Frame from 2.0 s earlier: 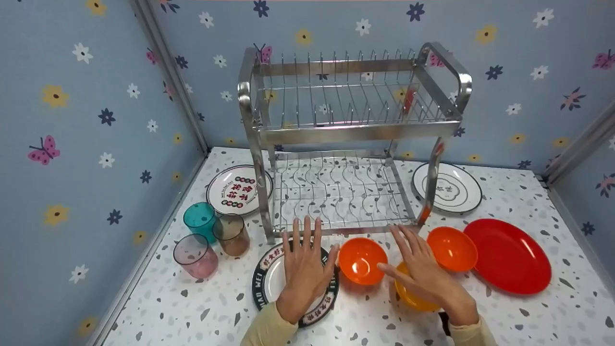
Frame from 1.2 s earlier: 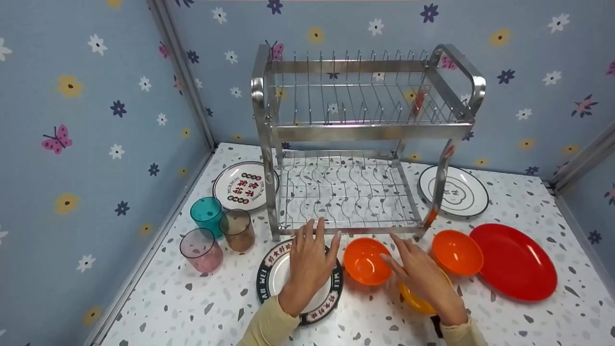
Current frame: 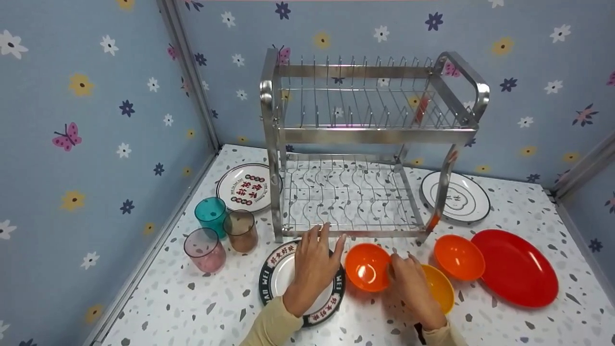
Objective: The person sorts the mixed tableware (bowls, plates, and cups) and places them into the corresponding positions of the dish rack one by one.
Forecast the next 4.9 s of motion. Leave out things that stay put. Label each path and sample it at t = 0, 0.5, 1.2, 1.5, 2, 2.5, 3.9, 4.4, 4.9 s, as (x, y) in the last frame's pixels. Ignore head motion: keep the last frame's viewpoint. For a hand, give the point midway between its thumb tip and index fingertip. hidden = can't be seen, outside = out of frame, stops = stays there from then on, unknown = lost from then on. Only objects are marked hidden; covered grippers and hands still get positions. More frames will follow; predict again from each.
orange bowl: (369, 267) (372, 270) (376, 260) (373, 263) (372, 269) (375, 268) (355, 228) (342, 208) (329, 190)
left hand: (330, 225) (330, 226) (333, 222) (340, 225) (357, 234) (369, 243) (357, 218) (344, 197) (328, 179)
right hand: (381, 262) (379, 252) (379, 236) (375, 236) (373, 237) (376, 236) (387, 233) (398, 239) (413, 250)

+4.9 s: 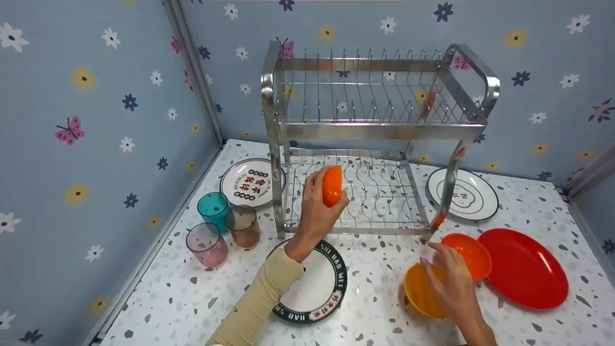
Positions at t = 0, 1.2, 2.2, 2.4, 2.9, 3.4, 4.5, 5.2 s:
orange bowl: (332, 186) (321, 165) (309, 160) stops
left hand: (331, 175) (318, 157) (305, 151) (302, 152) (303, 151) (300, 151) (293, 149) (304, 149)
right hand: (417, 248) (423, 260) (422, 267) (422, 269) (420, 269) (420, 268) (431, 275) (431, 266)

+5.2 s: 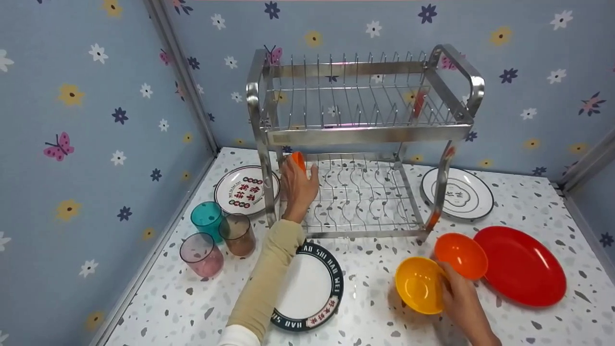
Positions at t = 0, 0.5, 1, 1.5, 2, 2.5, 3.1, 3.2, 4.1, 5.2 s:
yellow bowl: (422, 285) (417, 273) (413, 266) (407, 258) (402, 252) (397, 250) (391, 247) (391, 248) (394, 248) (369, 221)
left hand: (296, 155) (307, 162) (317, 173) (330, 181) (342, 192) (358, 203) (371, 212) (374, 213) (390, 224) (367, 202)
right hand: (427, 267) (423, 252) (418, 243) (412, 235) (408, 230) (404, 226) (395, 222) (394, 221) (394, 223) (406, 228)

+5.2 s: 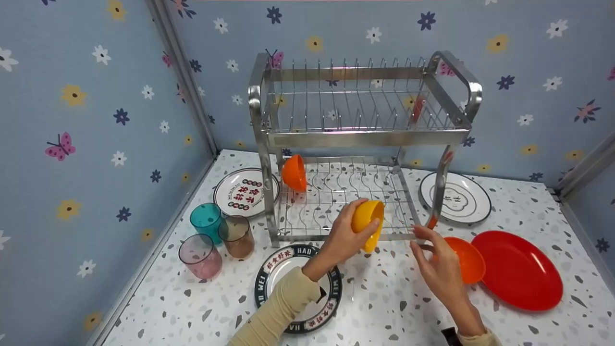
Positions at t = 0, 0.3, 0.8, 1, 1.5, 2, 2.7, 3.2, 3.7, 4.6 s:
yellow bowl: (368, 224) (359, 212) (343, 197) (339, 192) (326, 180) (320, 173) (322, 170) (325, 172) (325, 173) (322, 167)
left hand: (367, 205) (357, 196) (340, 182) (336, 178) (322, 168) (317, 163) (318, 161) (322, 164) (322, 165) (315, 157)
right hand: (405, 231) (411, 234) (427, 237) (432, 238) (445, 243) (454, 249) (450, 253) (446, 255) (444, 257) (434, 270)

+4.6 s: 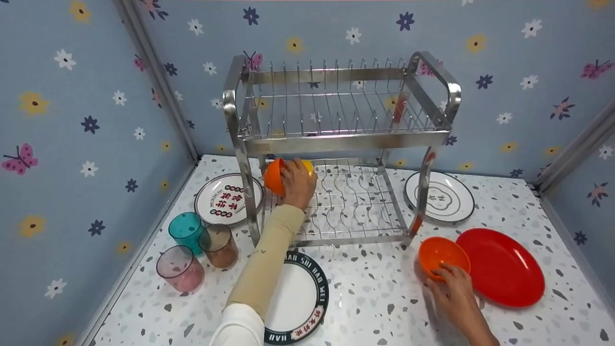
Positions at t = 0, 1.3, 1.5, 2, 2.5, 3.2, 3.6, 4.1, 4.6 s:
yellow bowl: (306, 171) hidden hidden hidden hidden (289, 179) stops
orange bowl: (444, 259) (435, 262) (435, 262) (431, 262) (429, 262) (426, 264) (421, 260) (415, 257) (408, 252)
left hand: (298, 161) (290, 162) (289, 162) (296, 161) (298, 158) (303, 163) (312, 172) (328, 183) (341, 193)
right hand: (421, 272) (438, 258) (441, 258) (441, 258) (441, 258) (435, 256) (429, 249) (419, 242) (411, 237)

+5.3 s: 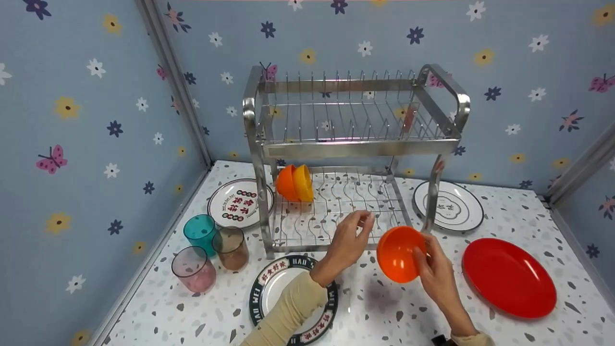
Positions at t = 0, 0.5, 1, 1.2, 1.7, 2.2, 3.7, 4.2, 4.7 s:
orange bowl: (403, 254) (396, 254) (396, 250) (397, 249) (395, 245) (386, 234) (351, 198) (347, 194) (344, 191)
left hand: (367, 211) (376, 219) (390, 225) (393, 225) (394, 224) (388, 217) (352, 188) (346, 185) (342, 183)
right hand: (406, 237) (399, 234) (399, 228) (399, 227) (398, 224) (395, 221) (416, 212) stops

